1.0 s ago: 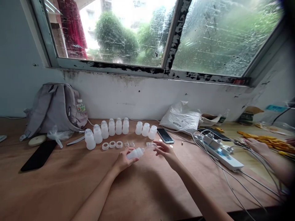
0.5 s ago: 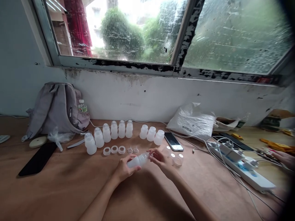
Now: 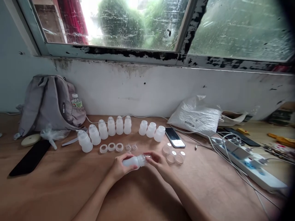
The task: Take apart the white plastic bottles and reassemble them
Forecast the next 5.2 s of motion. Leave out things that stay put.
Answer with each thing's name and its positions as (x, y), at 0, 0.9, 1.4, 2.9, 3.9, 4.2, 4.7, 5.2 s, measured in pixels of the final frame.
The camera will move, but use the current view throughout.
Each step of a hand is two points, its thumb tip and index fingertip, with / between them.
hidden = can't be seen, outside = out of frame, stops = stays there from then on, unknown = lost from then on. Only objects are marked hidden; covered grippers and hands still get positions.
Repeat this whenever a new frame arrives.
white plastic bottle: (133, 162) (133, 164) (141, 137) (135, 125) stops
white plastic screw ring: (119, 147) (119, 147) (118, 147) (121, 152) (129, 165) (130, 165) (133, 162) (134, 162)
clear silicone nipple: hidden hidden (128, 156) (128, 155) (131, 163) (132, 163) (134, 161) (135, 163)
clear plastic cap: (146, 160) (146, 165) (152, 131) hidden hidden hidden hidden hidden
left hand: (136, 166)/(135, 157) (136, 168)/(134, 159) (122, 154)/(123, 148) (124, 156)/(121, 148) (133, 169)/(131, 159) (130, 161)/(130, 163) (130, 160)/(132, 157) (133, 167)/(135, 163)
right hand: (147, 157)/(144, 153) (144, 164)/(142, 158) (149, 137)/(150, 127) (130, 156)/(130, 155) (137, 160)/(134, 157) (140, 163)/(134, 158) (136, 161)/(138, 162) (137, 163)/(139, 162)

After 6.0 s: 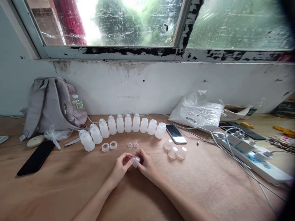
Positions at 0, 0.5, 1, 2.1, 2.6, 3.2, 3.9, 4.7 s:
white plastic bottle: (144, 125) (143, 126) (150, 158) (143, 162) (143, 163) (144, 162) (149, 171) (138, 178)
white plastic screw ring: (136, 162) (127, 153) (126, 153) (132, 157) (133, 159) (133, 158) (135, 162) (127, 164)
clear silicone nipple: (133, 161) (124, 153) (124, 153) (127, 155) (128, 156) (128, 156) (129, 157) (123, 159)
left hand: (134, 159)/(134, 157) (124, 151)/(127, 150) (124, 150)/(126, 153) (129, 156)/(129, 150) (130, 157)/(128, 153) (129, 155)/(128, 151) (132, 159)/(130, 150) (131, 159)/(132, 153)
right hand: (135, 160)/(137, 160) (143, 129)/(143, 122) (149, 148)/(150, 147) (142, 166)/(142, 155) (142, 168)/(141, 156) (142, 167)/(141, 155) (145, 160)/(139, 169) (137, 170)/(133, 169)

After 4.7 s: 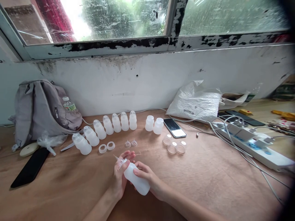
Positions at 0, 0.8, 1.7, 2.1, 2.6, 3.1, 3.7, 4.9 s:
white plastic bottle: (137, 179) (136, 181) (132, 167) (133, 167) (135, 171) (136, 170) (134, 169) (140, 121)
white plastic screw ring: (124, 165) (122, 171) (130, 152) (138, 155) (142, 160) (142, 159) (140, 159) hidden
clear silicone nipple: (119, 161) (116, 168) (130, 146) (139, 151) (145, 155) (145, 155) hidden hidden
clear plastic cap: (171, 150) (171, 150) (171, 150) (166, 143) (148, 153) (146, 155) (143, 156) hidden
left hand: (128, 160)/(129, 153) (128, 167)/(128, 168) (131, 159)/(134, 154) (135, 162)/(135, 154) (139, 166)/(139, 159) (139, 166)/(140, 159) (137, 165)/(138, 159) (117, 154)/(115, 145)
right hand: (134, 171)/(131, 170) (131, 182)/(132, 174) (169, 137)/(172, 139) (164, 142)/(165, 141) (154, 148)/(150, 145) (149, 151)/(148, 151) (145, 152)/(145, 154) (140, 115)/(139, 110)

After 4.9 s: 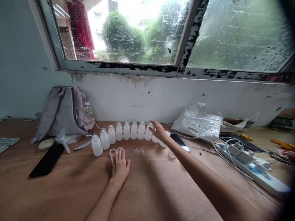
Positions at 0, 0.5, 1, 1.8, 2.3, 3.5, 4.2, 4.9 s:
white plastic screw ring: (120, 151) (135, 162) (140, 167) (145, 169) (144, 171) (148, 170) stops
clear silicone nipple: (142, 152) (142, 151) (148, 165) (143, 170) (142, 172) (144, 171) (146, 169) (147, 172)
left hand: (127, 159)/(126, 150) (135, 164)/(135, 164) (140, 171)/(139, 170) (145, 175)/(145, 169) (146, 177)/(145, 171) (143, 165)/(144, 165) (147, 172)/(147, 171) (149, 177)/(149, 173)
right hand: (151, 126)/(150, 122) (143, 152)/(143, 151) (150, 167)/(147, 164) (152, 168)/(147, 166) (151, 168)/(147, 166) (150, 171)/(148, 168) (150, 170)/(153, 170) (151, 171)/(153, 170)

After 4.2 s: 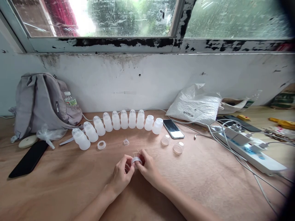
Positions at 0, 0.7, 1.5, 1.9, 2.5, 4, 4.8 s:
white plastic bottle: (149, 123) (149, 123) (149, 123) (149, 123) (148, 123) (136, 161) (138, 159)
white plastic screw ring: (136, 161) (136, 163) (132, 164) (128, 157) (122, 155) (124, 155) (128, 157)
clear silicone nipple: (135, 160) (135, 162) (132, 162) (127, 156) (121, 156) stops
left hand: (134, 164)/(134, 163) (136, 168)/(136, 165) (130, 163)/(131, 162) (126, 154)/(126, 154) (123, 152)/(124, 149) (122, 150)/(123, 156) (130, 156)/(126, 153)
right hand: (138, 161)/(141, 161) (140, 162)/(141, 161) (135, 165)/(134, 164) (149, 145)/(148, 141) (149, 125)/(150, 118) (137, 168)/(133, 152) (141, 164)/(137, 153)

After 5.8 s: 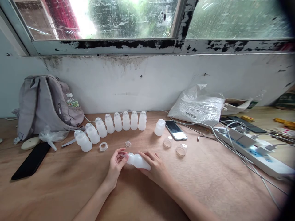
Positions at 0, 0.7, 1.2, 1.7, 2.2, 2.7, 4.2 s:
white plastic bottle: (141, 161) (142, 160) (141, 161) (141, 161) (141, 166) (146, 177) (129, 161)
white plastic screw ring: (130, 158) (132, 157) (131, 158) (131, 159) (131, 162) (132, 165) (138, 153)
clear silicone nipple: (125, 157) (127, 155) (126, 156) (126, 157) (126, 159) (127, 162) (143, 151)
clear plastic cap: (167, 142) (167, 142) (167, 142) (167, 142) (167, 142) (167, 142) (151, 146)
left hand: (128, 155)/(125, 150) (129, 157)/(129, 153) (127, 155)/(126, 149) (127, 155)/(124, 147) (134, 166)/(133, 158) (133, 168)/(134, 163) (128, 155)/(130, 155)
right hand: (141, 166)/(138, 153) (143, 165)/(139, 152) (142, 165)/(139, 152) (142, 166)/(138, 153) (138, 175)/(136, 167) (142, 173)/(139, 178) (158, 146)/(154, 140)

